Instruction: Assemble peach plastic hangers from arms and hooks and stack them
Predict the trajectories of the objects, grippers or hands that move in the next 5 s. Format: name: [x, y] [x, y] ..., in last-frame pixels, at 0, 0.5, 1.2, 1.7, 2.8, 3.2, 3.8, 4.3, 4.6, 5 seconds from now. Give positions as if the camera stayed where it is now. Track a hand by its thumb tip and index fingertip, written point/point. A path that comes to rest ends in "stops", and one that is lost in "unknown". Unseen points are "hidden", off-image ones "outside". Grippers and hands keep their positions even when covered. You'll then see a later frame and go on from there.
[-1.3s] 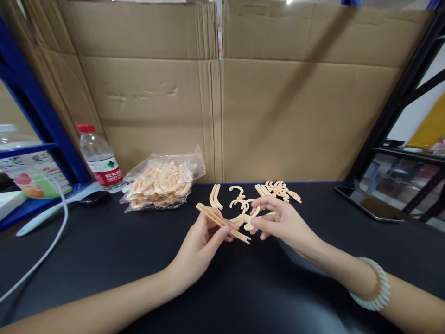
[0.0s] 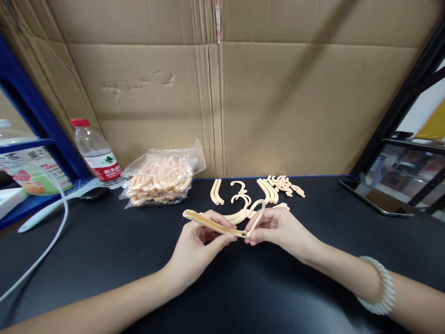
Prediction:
peach plastic hanger arm: [213, 225] [215, 229] [216, 231] [218, 234] [218, 231] [216, 222] [216, 225] [215, 222] [212, 221] [207, 228]
peach plastic hanger hook: [260, 214] [260, 214] [257, 213] [257, 214] [262, 214] [262, 210] [247, 214] [244, 213] [244, 213] [240, 217]
left hand: [237, 235]/[230, 231] [237, 238]/[234, 235] [237, 239]/[237, 237] [238, 242]/[238, 240] [239, 241]/[238, 238] [238, 232]/[230, 228] [248, 240]/[231, 235] [247, 238]/[239, 232] [247, 240]/[240, 235] [243, 240]/[237, 239]
right hand: [246, 237]/[247, 232] [246, 239]/[246, 238] [250, 235]/[250, 236] [247, 237]/[249, 237] [244, 236]/[251, 237] [248, 229]/[250, 234] [243, 233]/[248, 232] [266, 200]/[263, 200] [267, 187]/[263, 191] [268, 191]/[263, 189]

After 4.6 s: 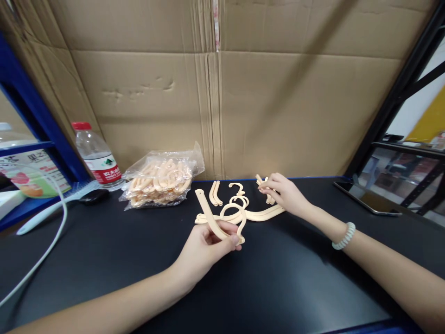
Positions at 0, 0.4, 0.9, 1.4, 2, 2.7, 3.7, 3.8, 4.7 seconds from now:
peach plastic hanger arm: [211, 221] [206, 228] [202, 236] [201, 234] [204, 236] [198, 228] [226, 235] [227, 234] [224, 222]
peach plastic hanger hook: [241, 212] [238, 216] [241, 220] [229, 227] [230, 234] [233, 206] [257, 205] [257, 203] [242, 199]
peach plastic hanger arm: [264, 186] [255, 186] [244, 192] [249, 205] [251, 219] [263, 211] [269, 225] [269, 225] [266, 223]
left hand: [244, 238]/[237, 234] [240, 239]/[235, 238] [242, 241]/[237, 240] [241, 239]/[241, 237] [242, 245]/[242, 241] [237, 229]/[233, 228] [220, 237]/[226, 240] [219, 235]/[226, 239] [214, 231]/[225, 224]
right hand: [263, 189]/[260, 192] [264, 192]/[259, 189] [253, 211]/[250, 203] [243, 233]/[241, 228] [241, 239]/[239, 237] [241, 229]/[246, 225] [277, 225]/[280, 224] [278, 226]/[281, 225] [278, 221]/[280, 222]

